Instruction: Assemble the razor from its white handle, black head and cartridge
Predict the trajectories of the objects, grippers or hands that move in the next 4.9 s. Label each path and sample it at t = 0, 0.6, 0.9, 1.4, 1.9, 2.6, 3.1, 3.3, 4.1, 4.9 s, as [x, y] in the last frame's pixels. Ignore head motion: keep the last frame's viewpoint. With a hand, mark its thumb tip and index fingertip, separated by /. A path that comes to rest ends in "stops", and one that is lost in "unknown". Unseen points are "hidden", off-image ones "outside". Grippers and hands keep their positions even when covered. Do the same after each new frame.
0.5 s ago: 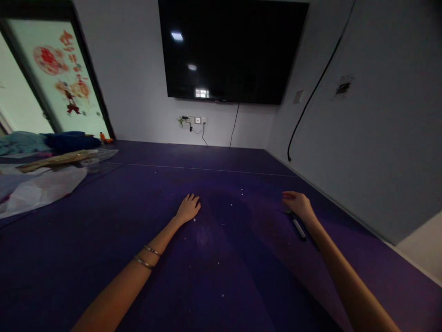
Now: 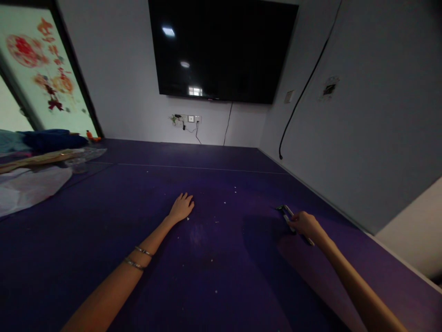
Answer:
razor with white handle and black neck: [288, 221] [288, 221] [276, 204] [240, 200] [230, 210] [211, 212] stops
white toothbrush: [294, 217] [294, 217] [294, 217] [294, 217] [294, 217] [297, 222] [296, 220] [296, 219] [238, 210] [222, 213]
small black razor head: hidden hidden [267, 191] [234, 189] hidden hidden hidden hidden hidden hidden
left hand: [193, 202]/[193, 196] [194, 201]/[193, 196] [211, 200]/[212, 202] [243, 196]/[240, 209] [230, 205]/[227, 213] [213, 208]/[209, 211] [213, 210]/[207, 213] stops
right hand: [289, 222]/[289, 223] [290, 225]/[290, 227] [279, 211]/[276, 211] [245, 208]/[243, 210] [238, 212]/[240, 216] [292, 219]/[293, 223] [298, 228]/[303, 232] [298, 228]/[303, 233] [238, 215]/[241, 222] [221, 217]/[224, 222]

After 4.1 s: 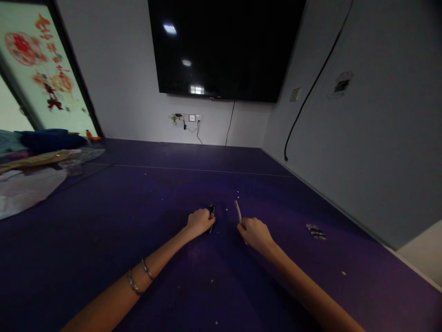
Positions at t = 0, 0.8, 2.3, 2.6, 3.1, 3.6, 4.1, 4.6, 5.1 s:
white toothbrush: [241, 220] [224, 223] stops
pack of razor cartridges: [316, 231] [316, 231] [316, 231] [317, 230] [311, 229] [248, 216] [233, 216] stops
left hand: [214, 218]/[209, 223] [214, 219]/[209, 223] [194, 206]/[191, 200] stops
right hand: [241, 224]/[244, 231] [222, 225]/[226, 231] [315, 231]/[317, 220] [312, 234]/[314, 221] [303, 231]/[305, 221] [244, 220]/[246, 208] [229, 220]/[232, 207] [231, 222]/[232, 209] [233, 221]/[233, 209]

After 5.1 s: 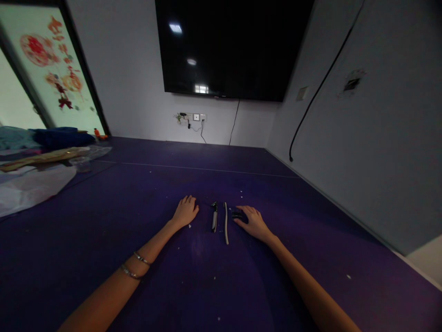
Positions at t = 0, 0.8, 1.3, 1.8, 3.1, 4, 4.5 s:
razor with white handle and black neck: [215, 219] [215, 219] [215, 219] [215, 219] [215, 219] [206, 210] [190, 202]
small black razor head: hidden hidden hidden hidden [214, 204] [208, 195] [197, 196]
left hand: [197, 206]/[196, 200] [197, 206]/[195, 200] [197, 205]/[196, 200] [197, 206]/[196, 200] [199, 204]/[199, 202] [211, 199]/[209, 205] [195, 193]/[197, 199]
right hand: [236, 220]/[236, 208] [241, 213]/[240, 204] [266, 215]/[266, 209] stops

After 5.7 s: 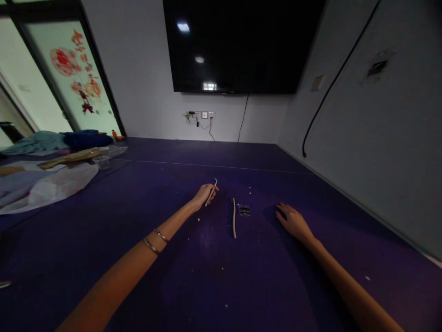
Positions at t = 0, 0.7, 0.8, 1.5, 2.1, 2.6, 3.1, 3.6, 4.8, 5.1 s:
razor with white handle and black neck: [211, 193] [225, 200] [225, 200] [228, 208] [231, 206] [233, 202] stops
white toothbrush: [234, 218] [234, 218] [234, 218] [235, 218] [258, 197] [257, 197] [259, 197] [258, 197] [263, 199] [263, 199]
left hand: [214, 187]/[218, 191] [230, 194]/[230, 193] [230, 195]/[230, 194] [235, 203]/[234, 200] [235, 204]/[235, 201] [237, 205]/[236, 202] stops
right hand: [277, 213]/[276, 206] [279, 209]/[277, 207] [273, 209]/[271, 210] [234, 219]/[238, 226] [265, 200]/[258, 198] [265, 201]/[259, 198] stops

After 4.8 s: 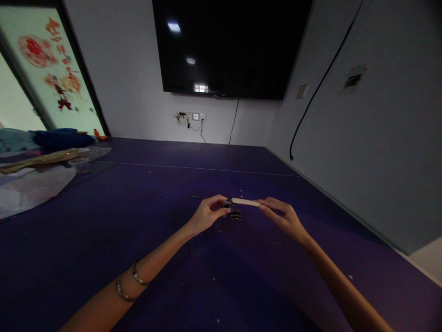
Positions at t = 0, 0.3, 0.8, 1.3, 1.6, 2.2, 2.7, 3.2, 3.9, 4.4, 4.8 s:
razor with white handle and black neck: [226, 207] [226, 208] [225, 212] [226, 211] [228, 210] [227, 210] [228, 210] [222, 213] [217, 200] stops
white toothbrush: [254, 204] [254, 204] [248, 206] [248, 207] [251, 205] [249, 206] [257, 203] [259, 196] [236, 211] [233, 221] [234, 221]
left hand: [231, 210]/[230, 207] [231, 211]/[230, 207] [232, 212]/[230, 208] [231, 213]/[230, 209] [231, 214]/[229, 211] [232, 214]/[231, 211] [231, 214]/[231, 210] [229, 207]/[225, 205] [219, 198]/[222, 205] stops
right hand: [260, 208]/[252, 203] [259, 207]/[252, 203] [257, 210]/[250, 203] [255, 210]/[248, 206] [257, 208]/[250, 205] [260, 208]/[252, 204] [264, 208]/[256, 203] [265, 201]/[261, 200] [237, 218]/[233, 224] [236, 224]/[231, 230] [235, 224]/[232, 230]

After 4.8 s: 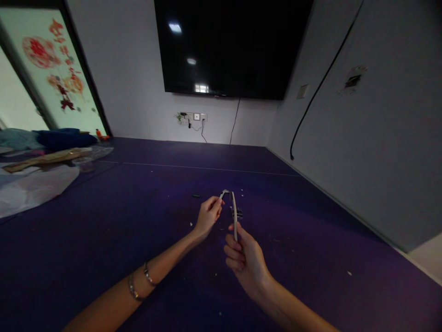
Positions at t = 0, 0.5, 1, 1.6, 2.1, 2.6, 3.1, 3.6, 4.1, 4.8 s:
razor with white handle and black neck: [220, 199] [222, 199] [218, 197] [221, 209] [225, 212] [224, 211] [220, 211] [223, 210] stops
white toothbrush: [235, 218] [236, 218] [242, 209] [240, 203] [243, 207] [247, 203] [246, 200] [243, 204] [235, 222] [230, 216]
left hand: [223, 198]/[224, 206] [225, 201]/[225, 206] [220, 197]/[223, 202] [220, 202]/[225, 211] [226, 208]/[226, 219] [226, 207]/[226, 218] [221, 204]/[222, 216] [222, 203]/[226, 214] stops
right hand: [237, 221]/[233, 227] [236, 222]/[232, 228] [240, 216]/[235, 223] [244, 205]/[245, 218] [245, 209]/[243, 219] [249, 206]/[247, 215] [253, 203]/[250, 208] [243, 207]/[241, 210] [237, 228]/[234, 237] [231, 224]/[229, 235]

